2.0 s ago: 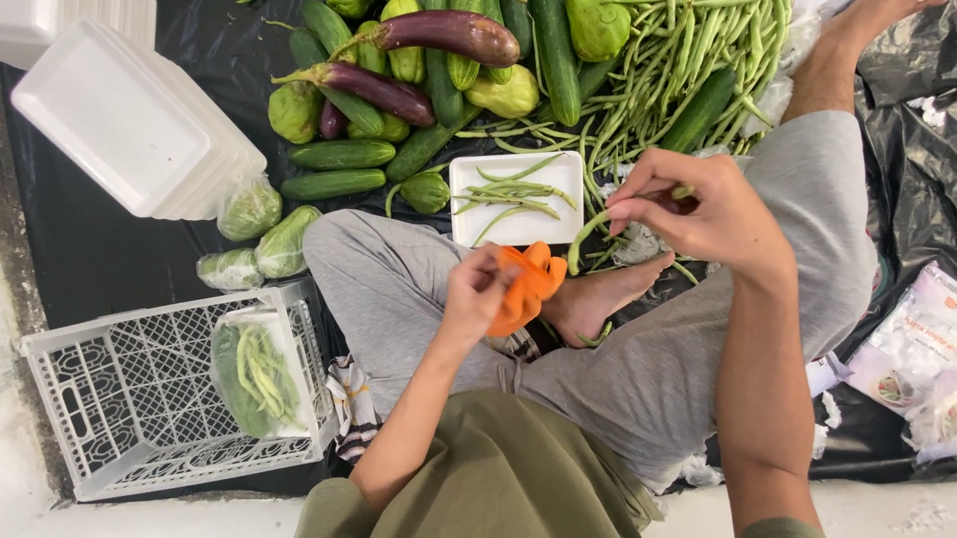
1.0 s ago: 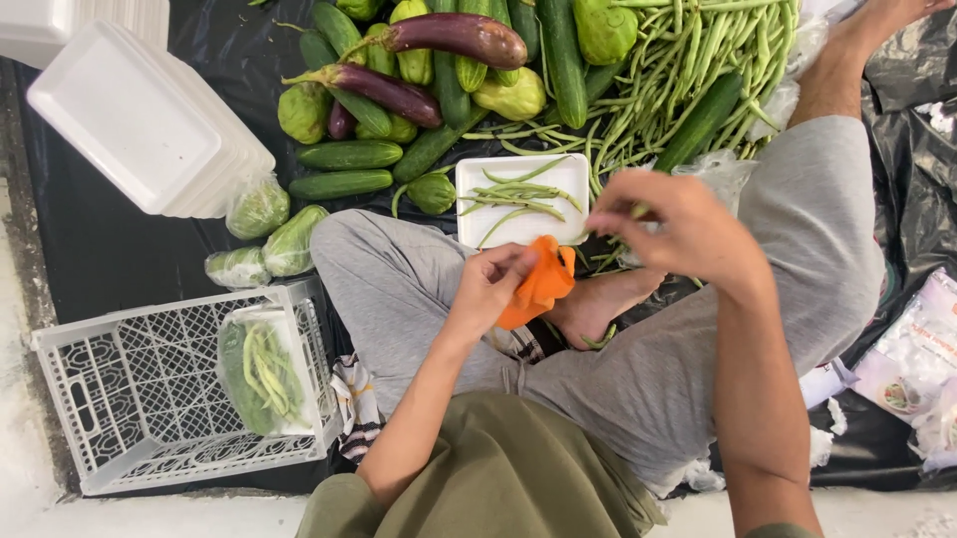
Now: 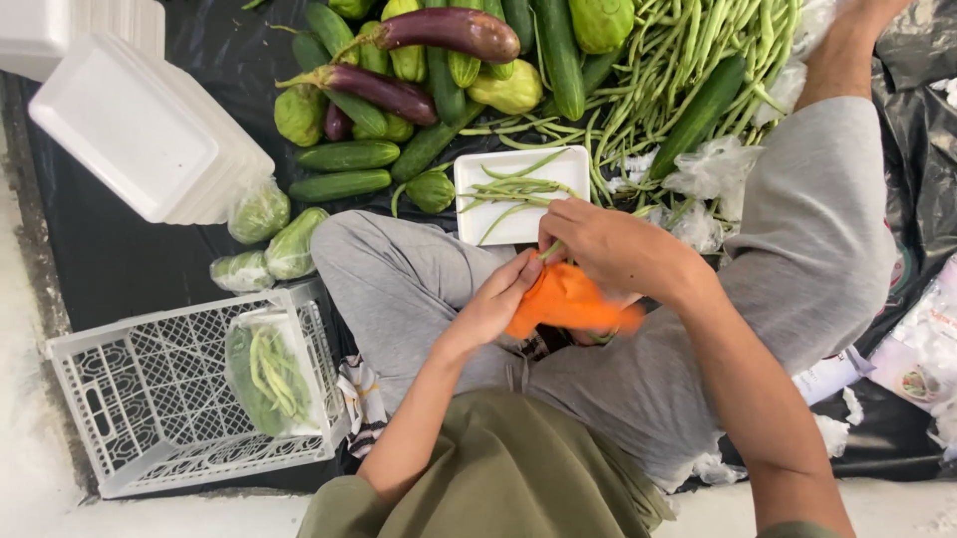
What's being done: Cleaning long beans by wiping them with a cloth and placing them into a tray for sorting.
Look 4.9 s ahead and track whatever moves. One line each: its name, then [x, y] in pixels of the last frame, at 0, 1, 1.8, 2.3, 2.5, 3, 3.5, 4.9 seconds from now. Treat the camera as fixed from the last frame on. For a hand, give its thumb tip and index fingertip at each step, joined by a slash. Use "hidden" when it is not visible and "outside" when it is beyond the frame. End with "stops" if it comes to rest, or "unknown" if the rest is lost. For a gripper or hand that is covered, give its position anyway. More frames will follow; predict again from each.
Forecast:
orange cloth: [568, 300] [521, 320] [551, 273] [539, 232] [538, 226] [500, 223] [510, 253] [510, 260]
single green bean: [550, 251] [555, 191] hidden hidden hidden hidden hidden hidden
single green bean: hidden [611, 163] [582, 197] [596, 195] [596, 199] [588, 230] [572, 235] [565, 250]
left hand: [530, 265]/[553, 252] [532, 325]/[508, 293] [516, 268]/[514, 277] [553, 327]/[543, 266] [519, 291]/[535, 271] [451, 226]/[491, 247] [566, 260]/[539, 220] [559, 263]/[555, 218]
right hand: [584, 241]/[540, 227] [609, 180]/[572, 172] [593, 201]/[590, 193] [595, 209]/[605, 201] [590, 211]/[606, 206] [596, 225]/[593, 227] [561, 258]/[559, 249] [566, 271]/[553, 230]

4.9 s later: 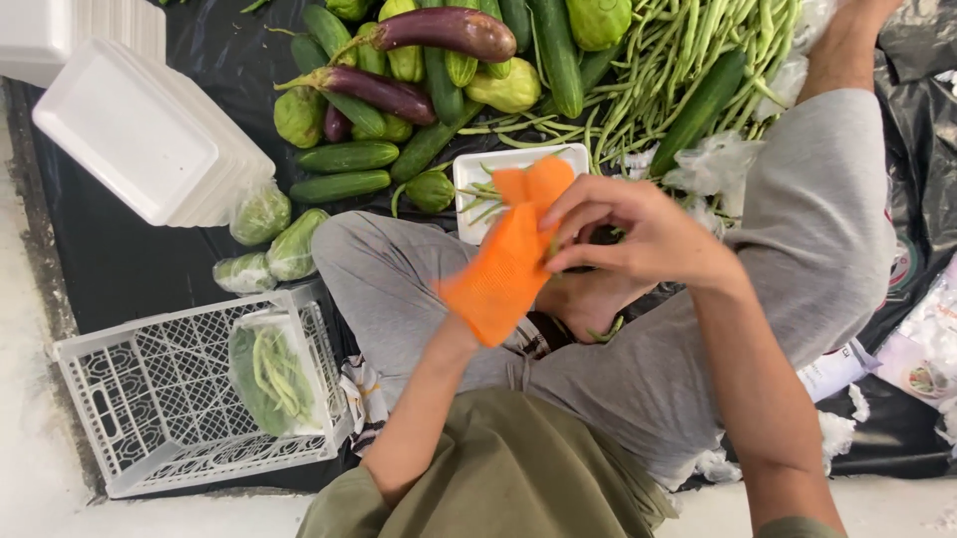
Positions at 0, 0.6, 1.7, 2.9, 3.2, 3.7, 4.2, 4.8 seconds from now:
orange cloth: [505, 257] [526, 286] [542, 263] [522, 340] [520, 329] stops
single green bean: [556, 247] hidden [584, 175] [667, 135] [535, 187] [521, 203] hidden hidden
small pile of green beans: [486, 194] [486, 194] [486, 194] [486, 194] [486, 194] [486, 194] [503, 198] [506, 194]
left hand: [553, 260]/[549, 215] [540, 280]/[546, 233] [528, 277]/[551, 224] [566, 349]/[556, 355] [481, 236]/[486, 236] [499, 247]/[493, 236] [505, 219]/[510, 171] [506, 205]/[503, 174]
right hand: [559, 268]/[544, 227] [547, 220]/[548, 200] [569, 192]/[574, 204] [699, 115]/[719, 87] [583, 197]/[568, 180] [557, 210]/[546, 204] [522, 244]/[527, 183] [520, 216]/[520, 166]

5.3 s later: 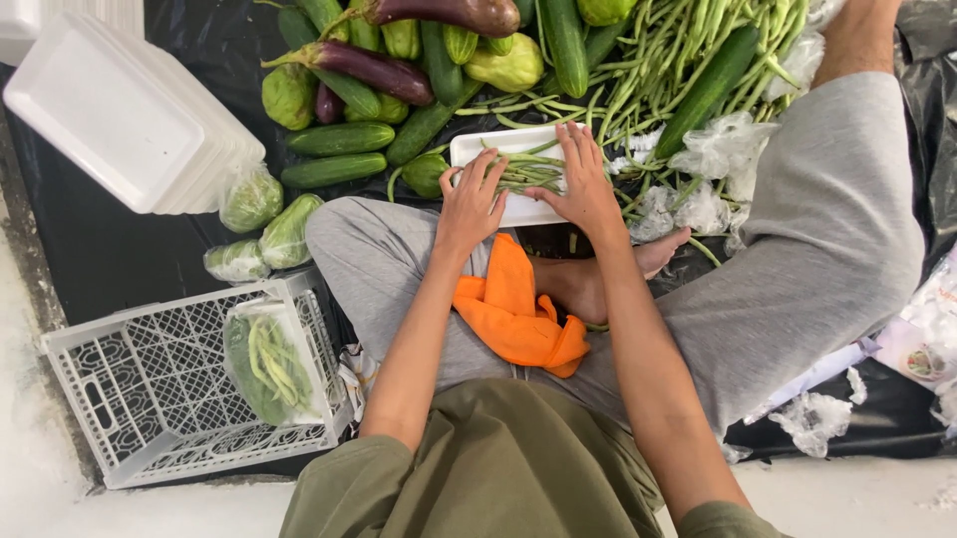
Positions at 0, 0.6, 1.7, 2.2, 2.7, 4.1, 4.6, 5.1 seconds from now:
small pile of green beans: [523, 172] [551, 165] [519, 188] stops
bunch of green beans: hidden hidden hidden hidden [724, 15] [752, 144] [655, 224] [598, 231]
left hand: [508, 188]/[507, 159] [541, 159]/[555, 159] unknown
right hand: [522, 188]/[556, 122] [623, 124]/[652, 100] [721, 48]/[756, 29] outside [682, 6]/outside [741, 149]/[784, 111] [678, 211]/[648, 182] [580, 224]/[598, 173]

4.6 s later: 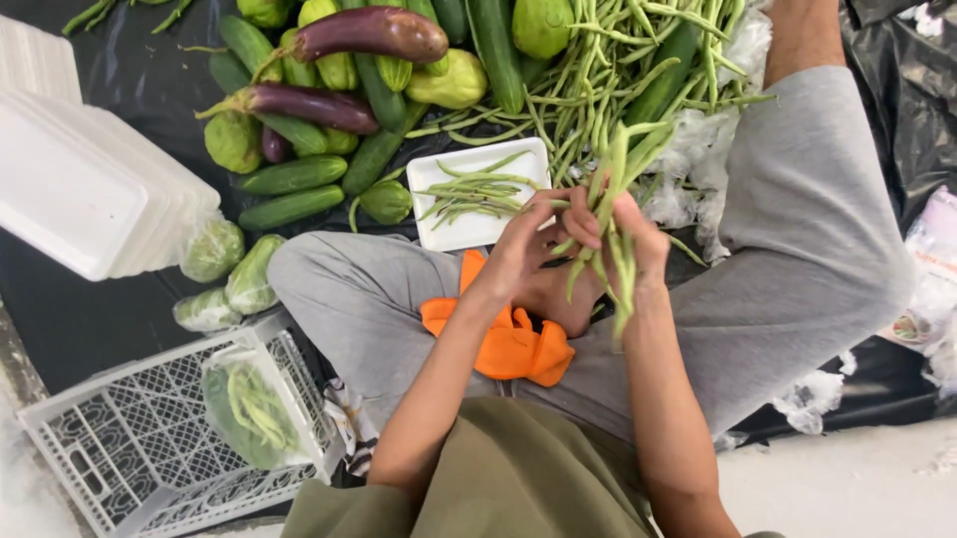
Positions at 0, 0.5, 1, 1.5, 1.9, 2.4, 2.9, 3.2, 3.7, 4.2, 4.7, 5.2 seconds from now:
orange cloth: [501, 332] [501, 332] [501, 332] [501, 332] [501, 332] [507, 330] [472, 277] [475, 262] [464, 276] [470, 243] [452, 237] [444, 249]
bunch of green beans: [610, 217] [557, 229] [540, 233] [516, 233] [545, 232] [580, 214] [585, 216] [584, 220] [631, 189] [548, 236] [551, 248] [528, 263]
left hand: [542, 203]/[576, 196] [520, 243]/[528, 232] [499, 251]/[510, 220] [495, 246]/[513, 232] [499, 242]/[514, 233] [519, 380]/[510, 315] [440, 281]/[450, 279] [429, 273]/[449, 253] [459, 278]/[472, 272] [482, 280]/[487, 248] [409, 278]/[444, 245] [436, 251]/[438, 243]
right hand: [629, 202]/[597, 176] [538, 224]/[550, 172] [529, 221]/[518, 200] [496, 236]/[490, 192] [537, 201]/[541, 162] [560, 199]/[557, 157] [567, 195]/[552, 175] [561, 197]/[554, 186] [617, 153]/[608, 147] [499, 264]/[510, 231] [515, 262]/[517, 255] [501, 279]/[506, 281]

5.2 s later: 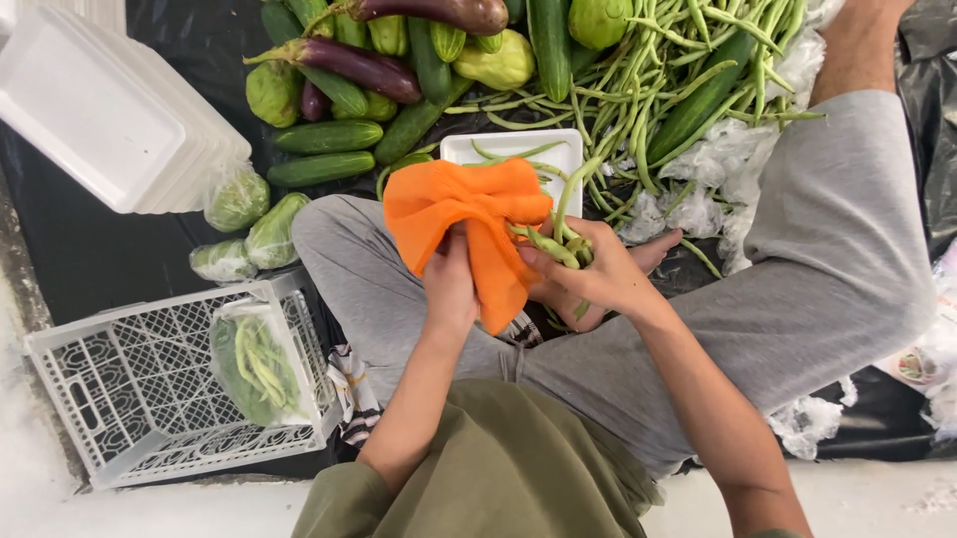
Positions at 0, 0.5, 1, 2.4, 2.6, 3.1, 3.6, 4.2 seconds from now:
orange cloth: [471, 224] [473, 203] [491, 211] [497, 204] [505, 232] [500, 214] [518, 240] [502, 202]
bunch of green beans: [562, 244] [618, 205] [627, 200] [588, 215] [582, 195] [581, 204] [623, 194] [579, 214]
left hand: [461, 226]/[463, 218] [527, 238]/[528, 214] [503, 235]/[519, 225] [500, 230]/[511, 197] [503, 234]/[526, 204] [501, 230]/[491, 177] [520, 248]/[538, 219] [516, 251]/[506, 204]
right hand: [533, 257]/[538, 259] [565, 215]/[580, 200] [569, 215]/[575, 193] [566, 243]/[560, 206] [555, 223]/[553, 192] [541, 224]/[560, 206] [593, 202]/[605, 188] [558, 243]/[564, 241]

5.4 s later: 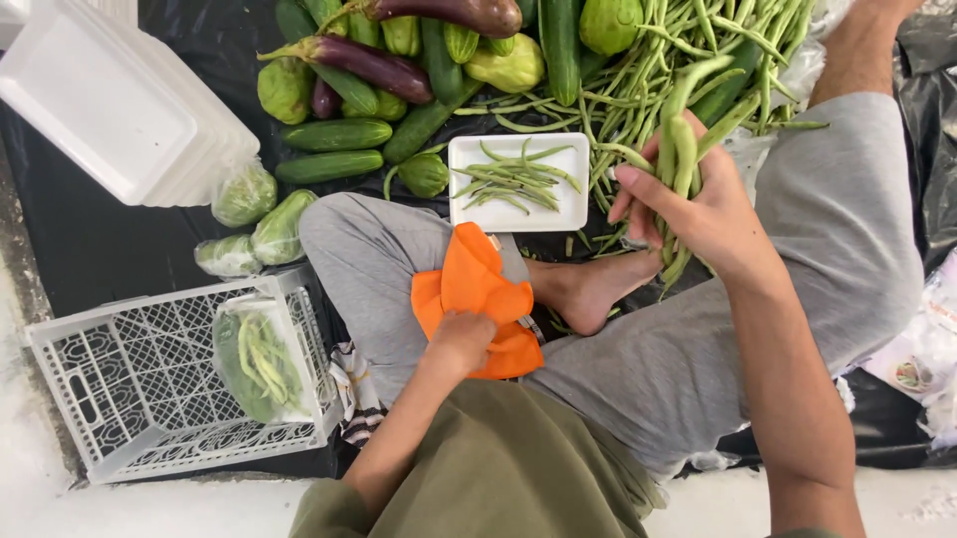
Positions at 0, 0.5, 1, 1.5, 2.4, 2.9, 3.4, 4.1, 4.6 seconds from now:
orange cloth: [474, 303] [516, 234] [553, 262] [555, 278] [527, 186] [547, 252] [559, 261] [520, 203] [557, 277]
bunch of green beans: [677, 172] [656, 182] [578, 213] [597, 214] [570, 237] [609, 208] [690, 171] [633, 218] [638, 195]
left hand: [493, 360]/[481, 340] [430, 232]/[458, 210] [531, 236]/[551, 242] [535, 239]/[560, 260] [514, 212]/[501, 199] [542, 225]/[553, 219] [550, 233]/[565, 238] [486, 216]/[511, 186] [558, 243]/[573, 257]
right hand: [627, 176]/[639, 165] [620, 187]/[617, 189] [575, 231]/[561, 223] [567, 226]/[572, 221] [554, 262]/[556, 242] [571, 224]/[572, 204] [627, 170]/[631, 160] [581, 236]/[571, 211] [582, 215]/[587, 194]

